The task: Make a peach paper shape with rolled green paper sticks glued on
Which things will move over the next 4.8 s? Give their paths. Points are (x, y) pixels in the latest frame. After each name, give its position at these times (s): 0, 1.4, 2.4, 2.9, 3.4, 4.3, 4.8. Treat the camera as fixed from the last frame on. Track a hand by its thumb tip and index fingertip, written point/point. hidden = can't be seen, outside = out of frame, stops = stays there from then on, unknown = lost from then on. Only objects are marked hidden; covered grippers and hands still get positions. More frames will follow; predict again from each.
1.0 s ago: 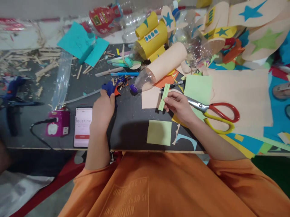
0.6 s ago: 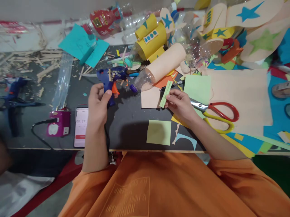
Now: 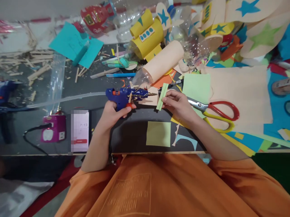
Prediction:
blue hot glue gun: (126, 96) (133, 102) (131, 101) (128, 99) (125, 97) (89, 86) (105, 90)
rolled green paper stick: (162, 97) (165, 93) (161, 98) (157, 102) (156, 104) (158, 103) (161, 99)
left hand: (133, 109)/(129, 107) (134, 109)/(131, 114) (133, 109)/(129, 113) (132, 106)/(126, 112) (129, 103)/(123, 110) (101, 92)/(97, 92) (110, 98)/(99, 98)
right hand: (161, 99)/(165, 100) (164, 94)/(167, 96) (159, 99)/(164, 101) (156, 104)/(161, 106) (153, 109)/(159, 108) (155, 106)/(160, 106) (159, 101)/(163, 102)

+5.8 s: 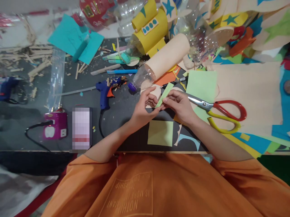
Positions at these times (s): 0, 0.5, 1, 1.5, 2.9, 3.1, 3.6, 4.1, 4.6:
rolled green paper stick: (164, 95) (164, 96) (164, 96) (164, 96) (162, 99) (162, 99) (157, 103) (156, 105) (156, 105)
left hand: (163, 108)/(157, 89) (160, 109)/(156, 91) (159, 108)/(157, 91) (156, 107)/(156, 91) (157, 105)/(157, 104) (155, 104)/(156, 105) (156, 105)/(154, 106) stops
right hand: (162, 99)/(165, 100) (160, 99)/(165, 101) (159, 100)/(165, 102) (160, 99)/(164, 100) (159, 102)/(159, 102) (159, 103)/(159, 101) (159, 104)/(161, 101) (158, 105)/(161, 103) (160, 107)/(163, 103)

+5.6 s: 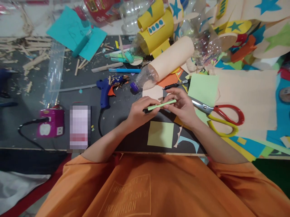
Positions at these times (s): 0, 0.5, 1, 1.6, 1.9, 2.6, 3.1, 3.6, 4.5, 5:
rolled green paper stick: (162, 105) (164, 102) (165, 100) (165, 100) (162, 97) (164, 92) (162, 100) (155, 99) (171, 91) (164, 98)
left hand: (160, 107)/(160, 107) (157, 105)/(158, 106) (156, 104)/(157, 99) (156, 101)/(153, 101) (155, 99)/(150, 98) (145, 93)/(140, 89) (156, 103)/(158, 102) (150, 98)/(156, 92) (148, 94)/(143, 85) (147, 93)/(141, 88)
right hand: (163, 106)/(166, 93) (165, 103)/(169, 91) (166, 102)/(169, 91) (166, 103)/(165, 100) (169, 99)/(172, 97) (173, 94)/(176, 93) (167, 101)/(171, 99) (153, 125)/(154, 124) (178, 90)/(177, 90) (152, 123)/(151, 122)

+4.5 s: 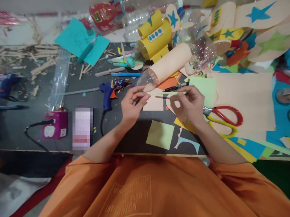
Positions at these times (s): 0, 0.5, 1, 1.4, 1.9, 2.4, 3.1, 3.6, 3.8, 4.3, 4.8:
rolled green paper stick: (170, 93) (164, 100) stops
small light green paper sheet: (160, 135) (160, 136) (165, 111) (158, 110) (159, 111) (158, 110) (160, 113) (158, 114) (160, 116) (159, 113) (158, 112)
left hand: (149, 96)/(144, 88) (147, 96)/(142, 90) (140, 91)/(142, 90) (158, 103)/(157, 99) (158, 102)/(156, 102) (155, 101)/(155, 101) (159, 105)/(156, 105) (152, 102)/(156, 99) (153, 105)/(161, 105) (160, 108)/(160, 100) (158, 104)/(158, 103)
right hand: (178, 92)/(176, 92) (153, 125)/(152, 124) (170, 99)/(170, 97) (167, 101)/(170, 101) (172, 98)/(162, 101) (164, 110)/(162, 111) (163, 106)/(162, 103) (169, 101)/(165, 101) (171, 96)/(164, 99) (163, 105)/(160, 104) (165, 103)/(162, 103)

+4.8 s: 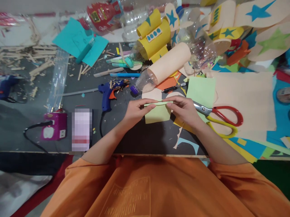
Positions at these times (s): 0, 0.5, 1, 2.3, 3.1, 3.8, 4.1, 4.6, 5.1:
left hand: (157, 105)/(157, 103) (159, 106)/(160, 106) (159, 106)/(160, 105) (160, 108)/(162, 107) (159, 106)/(160, 104) stops

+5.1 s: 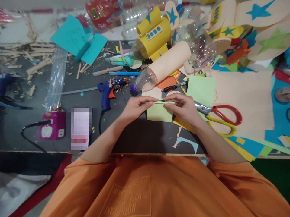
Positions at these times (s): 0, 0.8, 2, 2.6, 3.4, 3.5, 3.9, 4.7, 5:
right hand: (163, 105)/(163, 103) (161, 106)/(161, 109) (164, 105)/(162, 103) (164, 104)/(165, 103) (163, 104)/(164, 102) (162, 104)/(162, 101) (161, 105)/(161, 105) stops

